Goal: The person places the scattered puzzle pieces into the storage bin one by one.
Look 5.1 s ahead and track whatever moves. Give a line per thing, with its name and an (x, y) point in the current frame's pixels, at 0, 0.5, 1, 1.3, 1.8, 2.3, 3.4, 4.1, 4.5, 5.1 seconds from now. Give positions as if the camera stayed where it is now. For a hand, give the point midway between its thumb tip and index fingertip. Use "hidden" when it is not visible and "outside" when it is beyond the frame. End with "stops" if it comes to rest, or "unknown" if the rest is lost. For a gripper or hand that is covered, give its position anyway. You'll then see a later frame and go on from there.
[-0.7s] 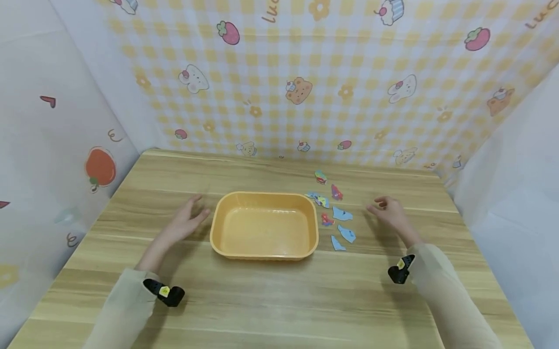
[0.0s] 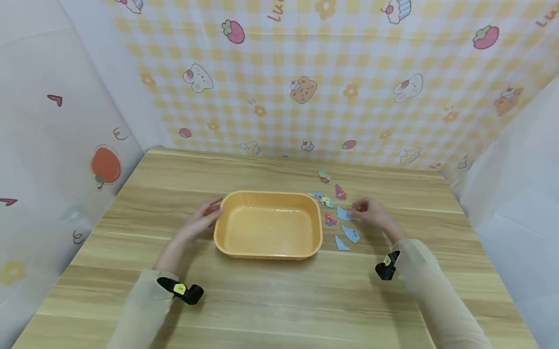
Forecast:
light blue puzzle piece with dark mark: (344, 213) (342, 212) (343, 212) (344, 213) (346, 214) (344, 203) (311, 195) (291, 197) (278, 201) (261, 209)
right hand: (350, 210) (343, 214) (342, 215) (342, 216) (346, 214) (343, 203) (310, 195) (289, 196) (277, 200) (262, 209)

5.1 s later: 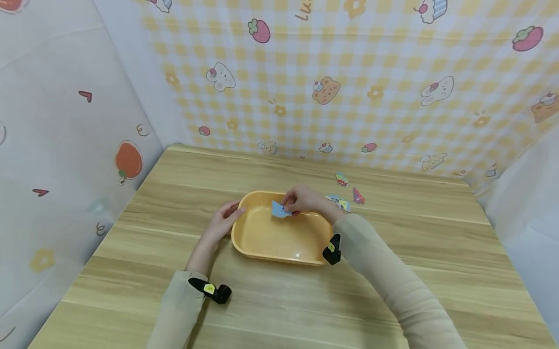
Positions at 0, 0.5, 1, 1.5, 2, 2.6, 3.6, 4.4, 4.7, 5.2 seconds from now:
light blue puzzle piece with dark mark: (279, 210) (269, 216) stops
right hand: (280, 210) (268, 216) (268, 216) (267, 216) (277, 208) (299, 194) (343, 191) (359, 199) stops

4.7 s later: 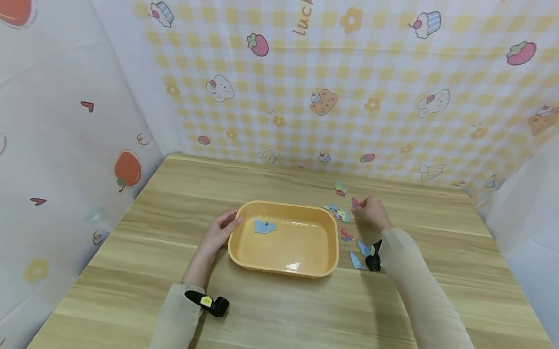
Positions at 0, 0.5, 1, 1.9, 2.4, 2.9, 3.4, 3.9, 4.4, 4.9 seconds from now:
pink and purple puzzle piece: (355, 205) (356, 204) (357, 204) (328, 196) (312, 198) (300, 207) (294, 219) (291, 229) stops
right hand: (355, 211) (355, 210) (356, 207) (329, 197) (314, 200) (301, 208) (296, 219) (289, 228) stops

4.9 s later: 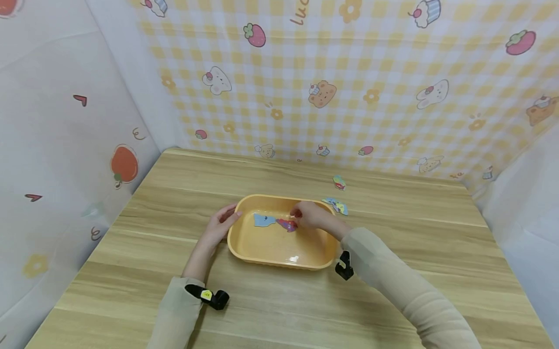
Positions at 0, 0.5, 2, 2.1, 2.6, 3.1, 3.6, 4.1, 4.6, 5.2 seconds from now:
green and red puzzle piece: (339, 182) (339, 182) (339, 182) (339, 182) (337, 182) (335, 181) (337, 182) (340, 180) (334, 181) (326, 187)
right hand: (291, 219) (298, 211) (341, 189) (340, 189) (337, 189) (337, 188) (341, 185) (342, 181) (336, 182) (327, 188)

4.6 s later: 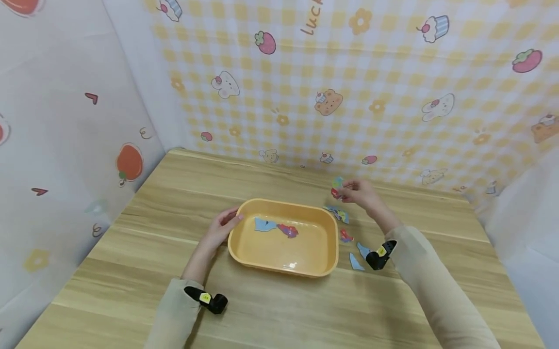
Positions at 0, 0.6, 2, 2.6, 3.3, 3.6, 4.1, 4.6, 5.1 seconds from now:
green and red puzzle piece: (337, 188) (329, 194) (311, 234) stops
right hand: (339, 189) (330, 195) (310, 233) (305, 229) (328, 198) (337, 200) (340, 210) stops

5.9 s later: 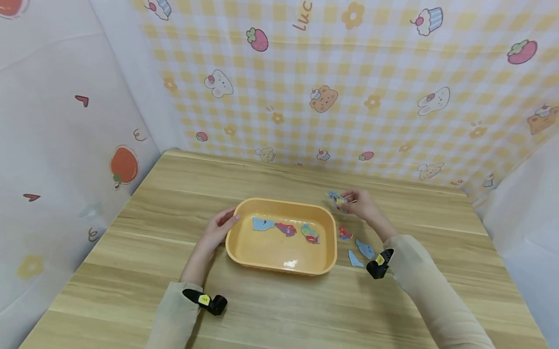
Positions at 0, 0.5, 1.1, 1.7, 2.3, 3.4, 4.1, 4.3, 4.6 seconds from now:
blue and yellow puzzle piece: (337, 200) (333, 196) (322, 197) (312, 199) (300, 202) (280, 211) (269, 226) (264, 231) (262, 235)
right hand: (337, 202) (333, 199) (321, 198) (312, 201) (300, 205) (281, 213) (268, 226) (265, 230) (264, 234)

